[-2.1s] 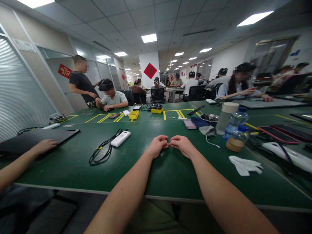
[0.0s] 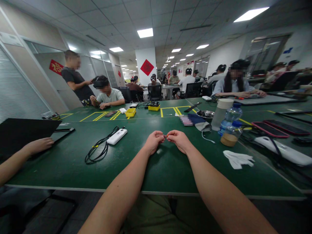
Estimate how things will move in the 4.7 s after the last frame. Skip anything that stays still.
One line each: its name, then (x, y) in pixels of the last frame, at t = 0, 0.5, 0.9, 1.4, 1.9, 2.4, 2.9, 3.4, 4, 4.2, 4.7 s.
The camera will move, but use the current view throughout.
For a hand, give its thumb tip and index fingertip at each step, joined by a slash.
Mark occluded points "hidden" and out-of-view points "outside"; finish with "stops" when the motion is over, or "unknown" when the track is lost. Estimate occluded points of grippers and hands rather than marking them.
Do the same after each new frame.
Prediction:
small metal part: (165, 136) (165, 137) (165, 137) (165, 136) (165, 136) (164, 135) (157, 135) (166, 137) hidden hidden hidden
left hand: (165, 138)/(163, 135) (166, 137)/(165, 136) (166, 138)/(167, 137) (165, 138)/(165, 135) (166, 139)/(164, 135) (167, 138)/(165, 132) (157, 134)/(158, 135) (167, 142)/(165, 139) (148, 137)/(148, 138) (132, 138)/(134, 140) (132, 139)/(133, 138)
right hand: (167, 137)/(168, 135) (167, 140)/(167, 137) (166, 141)/(166, 137) (167, 141)/(165, 136) (165, 142)/(163, 135) (166, 140)/(165, 137) (167, 135)/(166, 138) (168, 133)/(166, 138) (172, 131)/(170, 136) stops

